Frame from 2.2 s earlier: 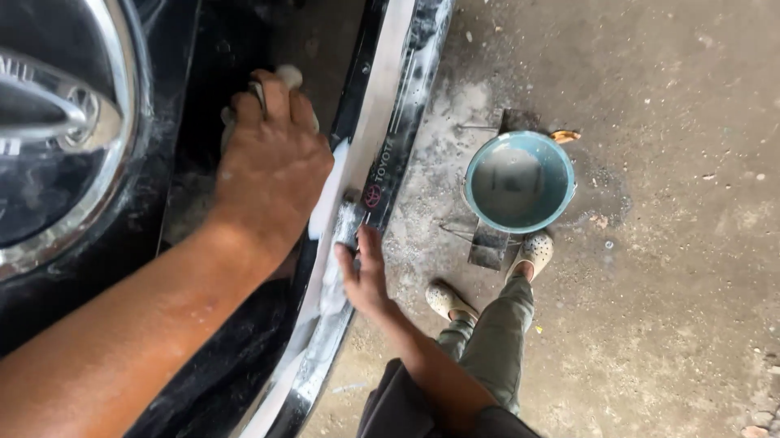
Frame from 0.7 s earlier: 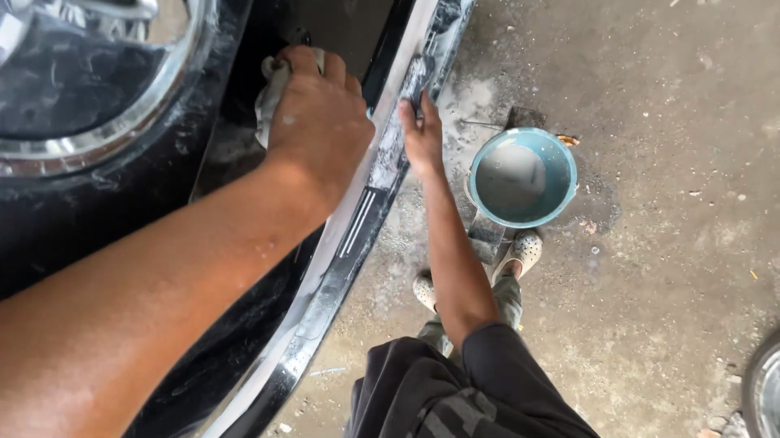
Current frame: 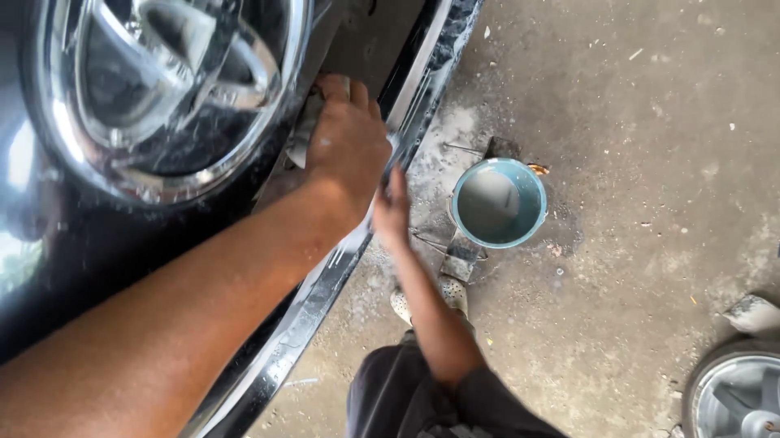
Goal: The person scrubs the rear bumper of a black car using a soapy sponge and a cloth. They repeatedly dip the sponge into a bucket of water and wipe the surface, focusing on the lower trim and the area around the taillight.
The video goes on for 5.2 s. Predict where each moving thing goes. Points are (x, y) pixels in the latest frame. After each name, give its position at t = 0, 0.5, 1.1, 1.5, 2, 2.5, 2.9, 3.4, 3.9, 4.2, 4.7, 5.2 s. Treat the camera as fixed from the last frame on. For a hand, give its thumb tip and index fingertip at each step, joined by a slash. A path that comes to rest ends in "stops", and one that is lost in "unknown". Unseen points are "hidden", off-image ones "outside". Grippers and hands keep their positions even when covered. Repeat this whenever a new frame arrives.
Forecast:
dark soapy sponge block: (395, 161) (416, 116) (398, 146) (401, 142) (377, 184) (385, 169) (389, 157) (412, 124) (416, 119) (399, 149) (410, 120) (410, 124)
crumpled gray cloth: (305, 130) (308, 141) (301, 147) (300, 151) (294, 134) (292, 156) (296, 157) (296, 157) (295, 149) (298, 160) stops
left hand: (346, 165)/(353, 123) (340, 162)/(346, 121) (309, 156)/(340, 90) (317, 154)/(333, 97) (312, 156)/(324, 112) (300, 171)/(318, 126) (311, 167)/(326, 125) (332, 165)/(330, 128) (295, 171)/(326, 125) (297, 179)/(323, 131) (318, 174)/(329, 126) (330, 170)/(335, 121)
right hand: (375, 178)/(388, 160) (397, 135)/(404, 128) (386, 155)/(395, 142) (387, 162)/(404, 148) (370, 194)/(385, 178) (377, 181)/(385, 167) (382, 171)/(396, 156) (394, 145)/(399, 141) (398, 142)/(400, 140) (386, 167)/(399, 159) (396, 142)/(398, 137) (391, 143)/(395, 142)

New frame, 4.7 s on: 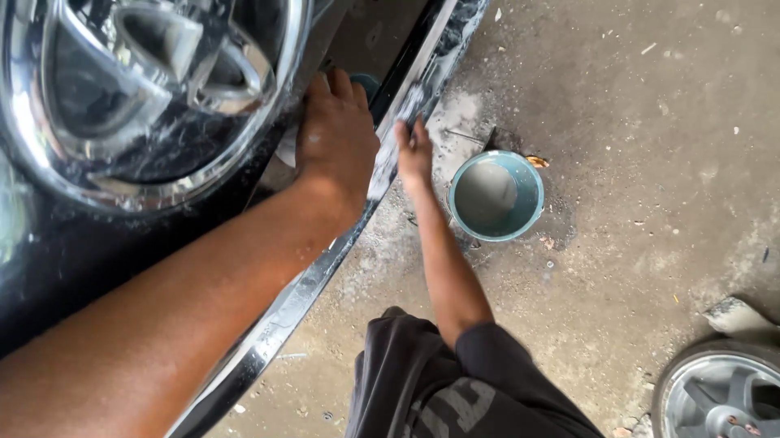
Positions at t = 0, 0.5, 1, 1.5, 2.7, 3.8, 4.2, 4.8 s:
dark soapy sponge block: (411, 108) (410, 113) (387, 155) (389, 147) (374, 182) (400, 126) (395, 133) (404, 112)
crumpled gray cloth: (289, 145) (290, 147) (290, 144) (292, 136) (284, 164) (286, 162) (292, 162) (297, 155)
left hand: (310, 166)/(325, 116) (323, 162)/(332, 111) (318, 158)/(324, 108) (318, 177)/(325, 114) (321, 169)/(319, 149) (324, 175)/(317, 145) (336, 174)/(322, 138) (322, 168)/(326, 137)
right hand: (394, 131)/(397, 125) (390, 132)/(393, 130) (371, 167)/(385, 150) (369, 165)/(389, 146) (367, 183)/(386, 166) (381, 148)/(390, 139) (377, 153)/(388, 141) (388, 131)/(393, 133)

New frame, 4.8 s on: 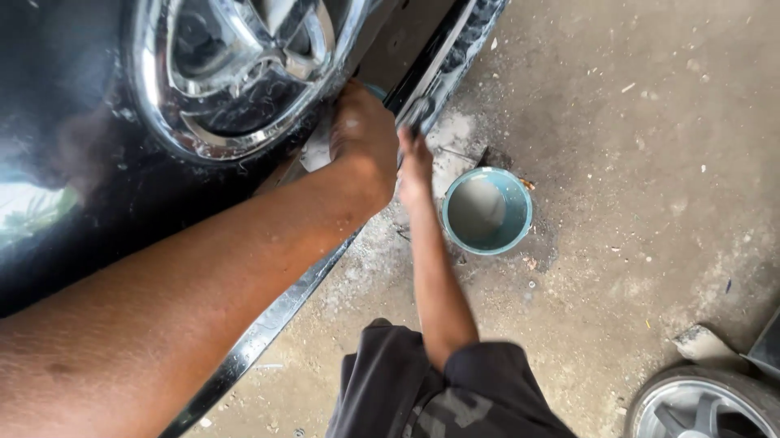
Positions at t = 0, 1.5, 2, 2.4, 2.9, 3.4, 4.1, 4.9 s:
dark soapy sponge block: (414, 118) (381, 168) (406, 136) (403, 151) (415, 126) (426, 106) (400, 148) (384, 176)
crumpled gray cloth: (317, 147) (302, 140) (317, 139) (321, 148) (318, 152) (318, 148) (316, 135) (315, 138)
left hand: (341, 161)/(346, 132) (328, 142)/(338, 106) (346, 139)/(351, 107) (358, 144)/(356, 105) (355, 142)/(361, 104) (355, 139)/(357, 105) (356, 142)/(355, 101) (346, 141)/(351, 112)
right hand: (397, 135)/(401, 137) (372, 178)/(386, 157) (391, 154)/(409, 138) (381, 167)/(396, 148) (396, 146)/(406, 138) (408, 130)/(410, 125) (380, 170)/(389, 150) (378, 181)/(396, 164)

